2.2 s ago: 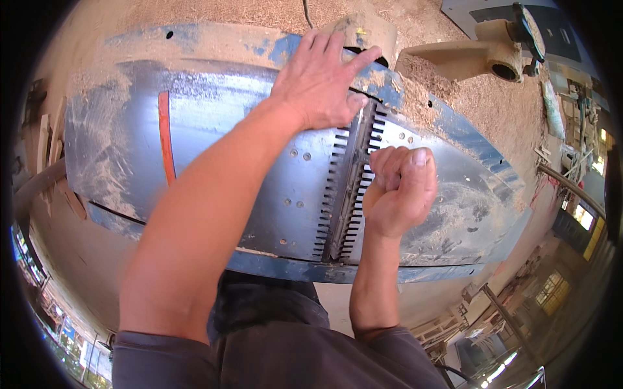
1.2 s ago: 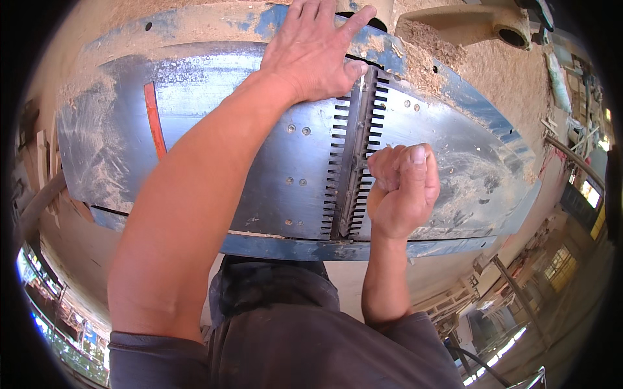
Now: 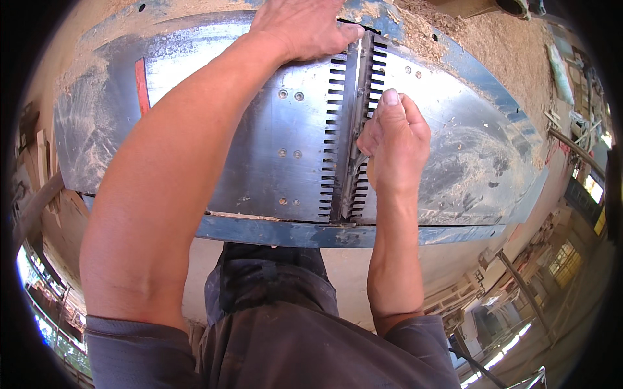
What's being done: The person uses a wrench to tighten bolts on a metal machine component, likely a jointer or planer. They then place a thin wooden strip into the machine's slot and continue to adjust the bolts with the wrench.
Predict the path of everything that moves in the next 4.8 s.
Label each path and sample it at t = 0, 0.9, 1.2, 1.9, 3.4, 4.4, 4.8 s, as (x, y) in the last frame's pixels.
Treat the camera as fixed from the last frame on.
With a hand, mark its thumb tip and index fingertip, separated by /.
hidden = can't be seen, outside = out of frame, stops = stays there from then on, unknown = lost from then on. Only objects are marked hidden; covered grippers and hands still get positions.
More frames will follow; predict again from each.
silver open-end wrench: (364, 156) (369, 212) (359, 231) (355, 250) (363, 196) (447, 165) (447, 165)
left hand: (351, 27)/outside (351, 31)/outside (347, 26)/outside (344, 23)/outside (354, 24)/outside (344, 14)/outside (336, 99)/(364, 54)
right hand: (388, 88)/(381, 115) (407, 205)/(393, 218) (376, 266)/(364, 261) (373, 300)/(366, 290) (401, 167)/(393, 196) (415, 197)/(438, 180) (324, 250)/(343, 230)

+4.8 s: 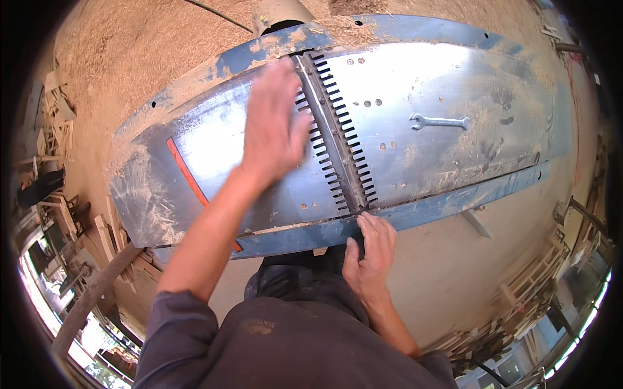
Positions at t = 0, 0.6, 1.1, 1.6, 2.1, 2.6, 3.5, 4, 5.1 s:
left hand: (304, 114)/(299, 73) (326, 198)/(342, 176) (315, 197)/(329, 178) (324, 190)/(341, 165) (325, 190)/(339, 162) (324, 190)/(340, 162) (310, 187)/(331, 158) (318, 185)/(339, 162) (319, 180)/(332, 157)
right hand: (355, 242)/(362, 217) (335, 231)/(346, 202) (329, 222)/(349, 191) (336, 220)/(355, 185) (331, 227)/(341, 192) (336, 225)/(343, 189) (343, 226)/(342, 188) (343, 226)/(335, 191) (494, 262)/(494, 239)

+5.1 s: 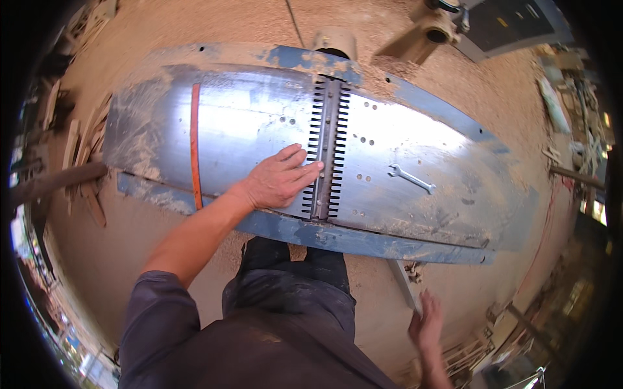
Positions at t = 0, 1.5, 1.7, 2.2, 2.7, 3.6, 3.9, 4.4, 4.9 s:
silver open-end wrench: (412, 179) (381, 172) (357, 169) (353, 146) (345, 114) (348, 145) (345, 108) (345, 170) (345, 115)
left hand: (294, 183)/(314, 169) (314, 215)/(279, 204) stops
right hand: (417, 314)/(422, 294) (376, 173)/(376, 168) (350, 171)/(350, 169) (342, 150)/(342, 146) (339, 113)/(338, 115) (341, 145)/(342, 142) (342, 101)/(341, 100) (337, 167)/(334, 164) (339, 110)/(338, 107)

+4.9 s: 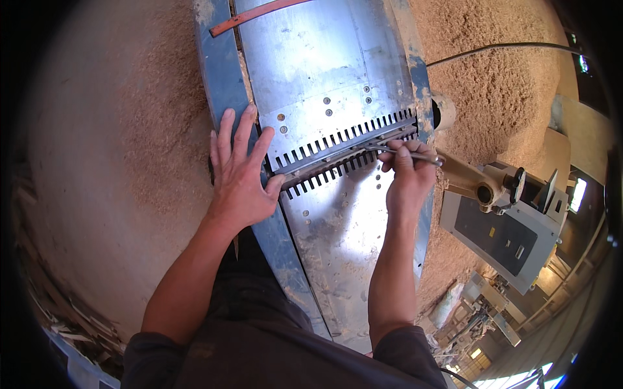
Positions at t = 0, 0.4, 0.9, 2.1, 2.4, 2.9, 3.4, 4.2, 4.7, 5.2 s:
silver open-end wrench: (401, 154) (366, 177) (402, 163) (386, 171) (431, 167) (426, 151) (424, 151) (421, 148) (422, 163) (363, 242)
right hand: (402, 146)/(404, 144) (357, 166)/(361, 159) (402, 154)/(404, 152) (377, 160)/(386, 156) (425, 147)/(426, 137) (414, 132)/(412, 121) (411, 131)/(413, 119) (414, 131)/(415, 120) (416, 146)/(416, 135) (375, 239)/(377, 227)

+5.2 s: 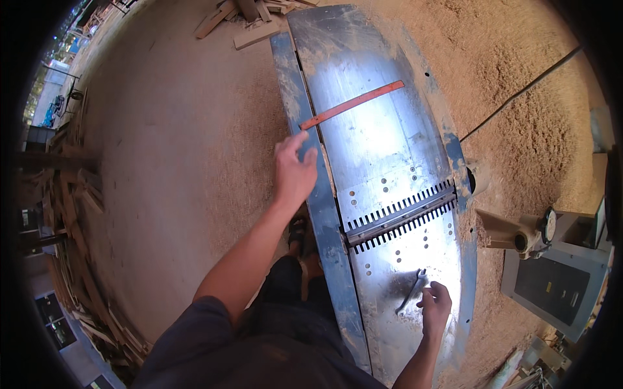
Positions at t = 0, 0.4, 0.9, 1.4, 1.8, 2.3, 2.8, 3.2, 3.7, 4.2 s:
thin orange strip (planer blade): (351, 103) (359, 102) (343, 105) (337, 117) (360, 161) (390, 247) (396, 244) (401, 236) (411, 226) (404, 219)
left hand: (314, 156)/(305, 137) (312, 129)/(300, 106) (300, 121)/(287, 106) (298, 163)/(301, 141) (322, 229)/(330, 215) (332, 231)/(334, 202) (350, 250)/(353, 246) (355, 245)/(357, 244) (359, 244)/(363, 243) (351, 243)/(353, 245)
right hand: (425, 295)/(428, 285) (398, 284)/(403, 272) (323, 207)/(326, 198) (339, 149)/(337, 156) (357, 182)/(359, 186) (420, 275)/(419, 274) (444, 255)/(440, 248) (449, 241)/(443, 228) (451, 226)/(444, 214) (438, 220)/(430, 210)

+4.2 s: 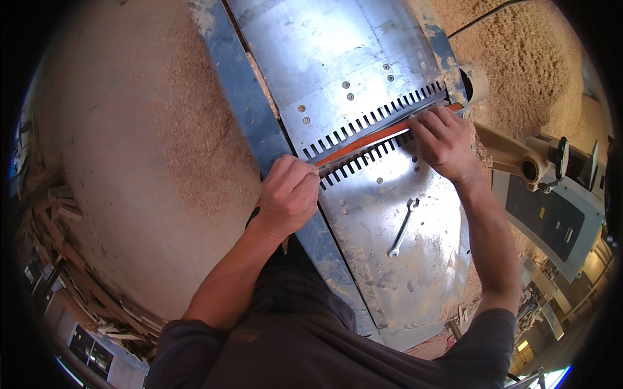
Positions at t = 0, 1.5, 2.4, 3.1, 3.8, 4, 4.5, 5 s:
silver open-end wrench: (404, 228) (404, 228) (410, 225) (406, 229) (355, 166) (307, 195) (428, 151) (428, 127)
right hand: (426, 134)/(414, 120) (452, 100)/(460, 83) (398, 232)/(415, 218) (407, 223)/(412, 216) (352, 162)/(364, 163) (314, 195)/(326, 192) (427, 160)/(432, 159) (411, 131)/(415, 133)

